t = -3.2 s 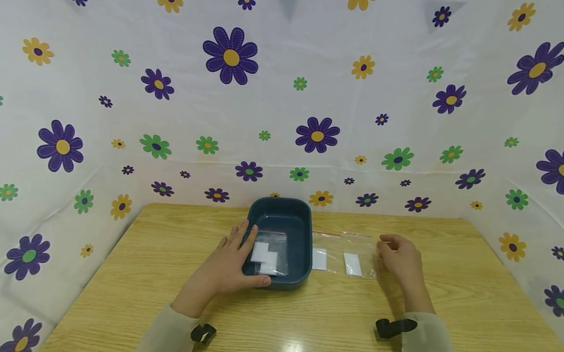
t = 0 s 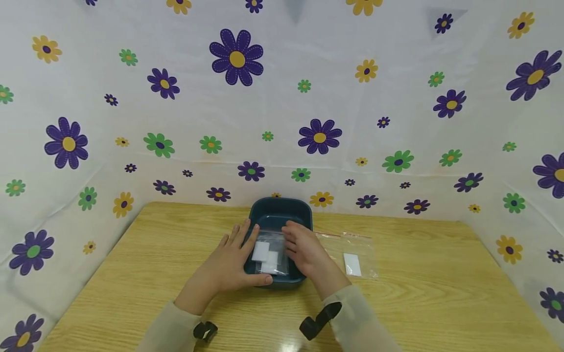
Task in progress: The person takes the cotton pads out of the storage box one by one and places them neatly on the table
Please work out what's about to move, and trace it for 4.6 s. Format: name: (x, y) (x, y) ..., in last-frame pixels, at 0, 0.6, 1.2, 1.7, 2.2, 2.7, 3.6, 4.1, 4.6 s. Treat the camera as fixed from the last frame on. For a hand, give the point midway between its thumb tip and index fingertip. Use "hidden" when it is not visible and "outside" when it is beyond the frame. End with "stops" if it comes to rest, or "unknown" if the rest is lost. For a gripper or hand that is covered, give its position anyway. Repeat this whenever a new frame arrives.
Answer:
clear zip bag with white cotton pad: (270, 249) (267, 250) (266, 247) (270, 238) (277, 234) (273, 235) (299, 239) (318, 239) (340, 238)
right hand: (276, 222) (276, 224) (265, 231) (270, 221) (275, 217) (273, 222) (298, 224) (316, 225) (336, 225)

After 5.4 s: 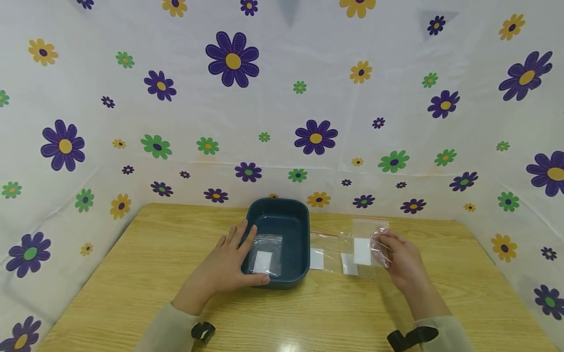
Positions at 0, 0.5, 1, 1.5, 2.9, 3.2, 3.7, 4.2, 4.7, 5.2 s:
clear zip bag with white cotton pad: (370, 242) (382, 249) (388, 253) (389, 257) stops
right hand: (364, 230) (375, 236) (379, 239) (380, 241) (392, 243) (388, 240) (367, 235) (343, 231) (320, 229) (301, 227)

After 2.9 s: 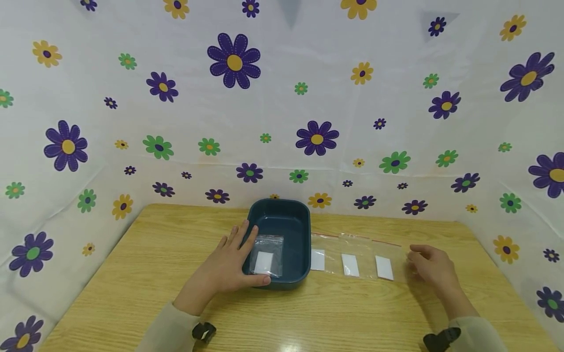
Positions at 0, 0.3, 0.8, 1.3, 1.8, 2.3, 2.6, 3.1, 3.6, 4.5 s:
right hand: (393, 244) (389, 241) (368, 236) (344, 232) (321, 230) (302, 228) (292, 226) (280, 224) (275, 225) (267, 228)

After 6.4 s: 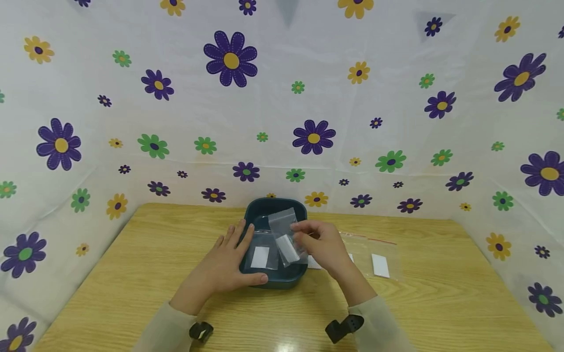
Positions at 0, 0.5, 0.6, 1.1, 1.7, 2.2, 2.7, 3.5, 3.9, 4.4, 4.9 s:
clear zip bag with white cotton pad: (287, 238) (312, 241) (315, 241) (341, 239) (370, 253) (388, 264) (395, 266) (397, 258) (411, 255) (418, 262) (421, 266)
right hand: (284, 228) (307, 234) (310, 233) (338, 222) (362, 234) (376, 240) (383, 244) (390, 234) (403, 233) (409, 240) (416, 243)

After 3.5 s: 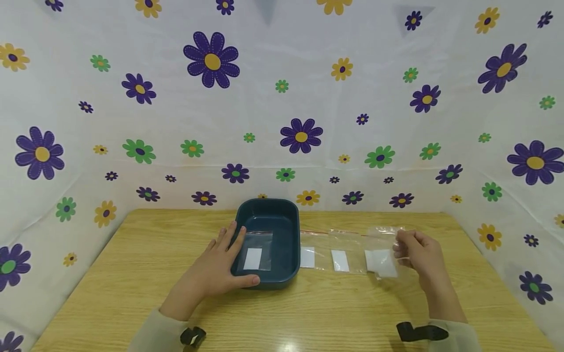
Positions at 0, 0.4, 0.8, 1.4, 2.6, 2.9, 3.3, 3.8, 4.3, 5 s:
clear zip bag with white cotton pad: (387, 254) (401, 251) (409, 257) stops
right hand: (381, 230) (394, 229) (401, 235) (408, 238) (404, 243) (408, 242) (411, 234) (366, 220) (323, 215) (292, 206)

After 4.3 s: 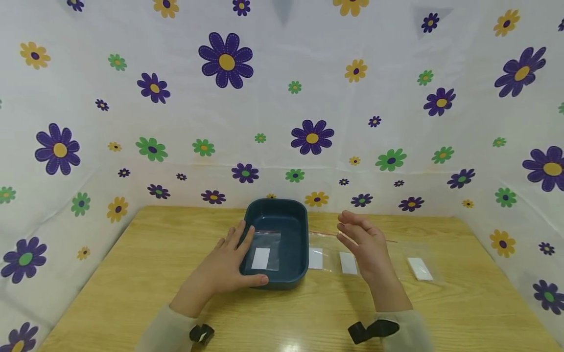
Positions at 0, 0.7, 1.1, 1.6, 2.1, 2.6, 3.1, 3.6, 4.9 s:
right hand: (332, 216) (301, 206) (290, 216) (281, 219) (273, 224) (269, 225) (268, 225) (263, 225) (249, 237)

